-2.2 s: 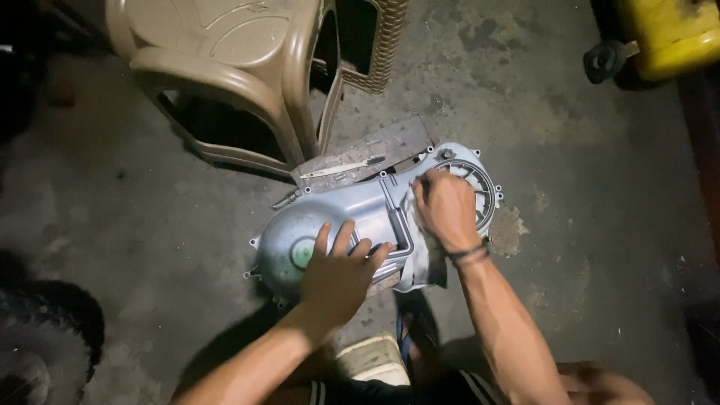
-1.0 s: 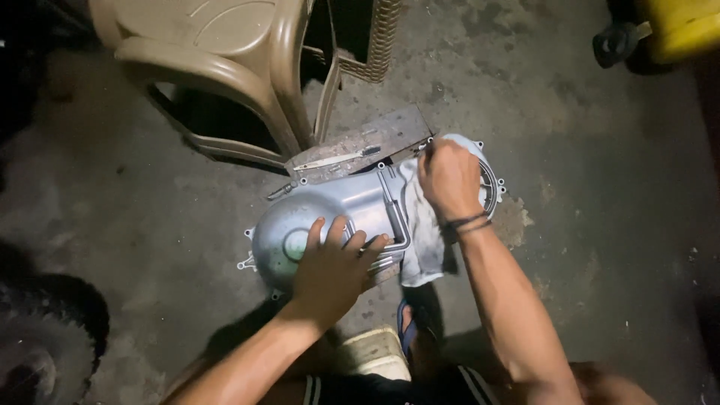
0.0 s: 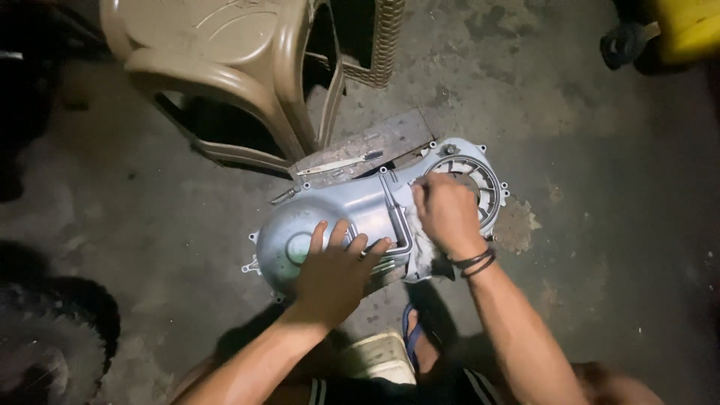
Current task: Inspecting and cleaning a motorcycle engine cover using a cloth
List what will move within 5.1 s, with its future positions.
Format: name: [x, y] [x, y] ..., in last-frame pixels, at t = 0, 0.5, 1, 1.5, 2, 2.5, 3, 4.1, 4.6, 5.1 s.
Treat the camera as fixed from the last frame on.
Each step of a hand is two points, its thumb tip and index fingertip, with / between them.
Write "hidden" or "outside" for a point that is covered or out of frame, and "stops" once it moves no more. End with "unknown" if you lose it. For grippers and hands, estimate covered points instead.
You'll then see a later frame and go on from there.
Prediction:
stained white cloth: [425, 247] [421, 240] [423, 237] [424, 246] [424, 251] [433, 249] [440, 245] [439, 258] stops
left hand: [364, 275]/[385, 241] [367, 274]/[383, 244] [367, 274]/[384, 240] [367, 265]/[382, 240] [370, 277]/[387, 244] [374, 249]/[386, 239] [370, 260]/[385, 240] [374, 272]/[390, 242] stops
right hand: [419, 190]/[424, 193] [424, 170]/[431, 176] [432, 168]/[439, 167] [416, 195]/[422, 189] [420, 212]/[427, 211] [442, 240]/[438, 223] [436, 244]/[442, 233] [438, 231]/[440, 229] [434, 241]/[439, 232] [446, 237]/[446, 228]

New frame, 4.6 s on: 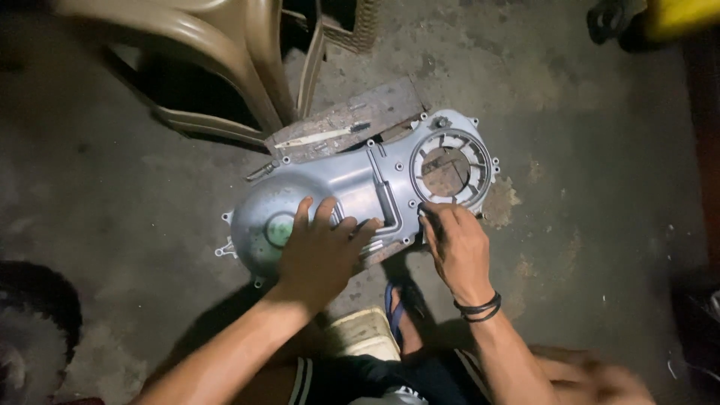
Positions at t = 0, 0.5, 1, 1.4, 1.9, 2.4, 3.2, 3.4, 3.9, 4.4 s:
stained white cloth: [429, 232] [428, 237] [415, 255] [416, 249] [419, 240] [416, 233] [413, 232] [413, 234] [407, 224] [412, 231]
left hand: [359, 252]/[371, 223] [358, 248]/[375, 223] [355, 251]/[374, 220] [354, 247]/[372, 220] [352, 247]/[371, 219] [354, 244]/[370, 220] [355, 235]/[372, 219] [350, 244]/[368, 213] [352, 247]/[367, 213] [350, 246]/[365, 208]
right hand: [422, 220]/[427, 210] [434, 215]/[435, 206] [431, 210]/[438, 206] [417, 211]/[421, 208] [427, 220]/[430, 208] [421, 210]/[417, 200] [404, 180]/[409, 176] [414, 200]/[421, 199] [400, 167]/[408, 165] [404, 186]/[409, 185]

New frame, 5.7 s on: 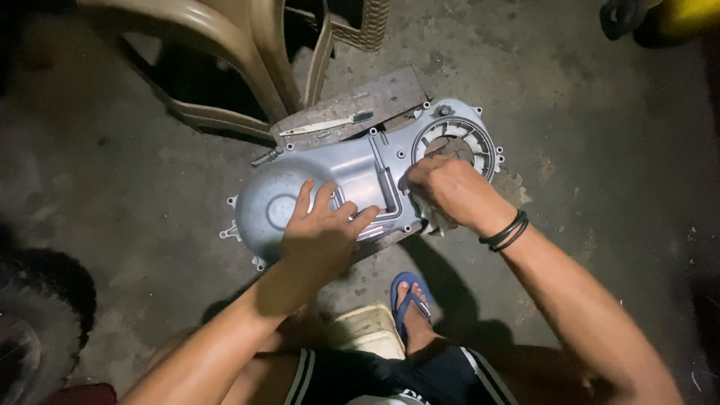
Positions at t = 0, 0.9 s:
stained white cloth: [430, 211] [418, 222]
left hand: [358, 215]/[368, 208] [350, 230]/[368, 203]
right hand: [419, 183]/[409, 185] [416, 200]/[408, 189]

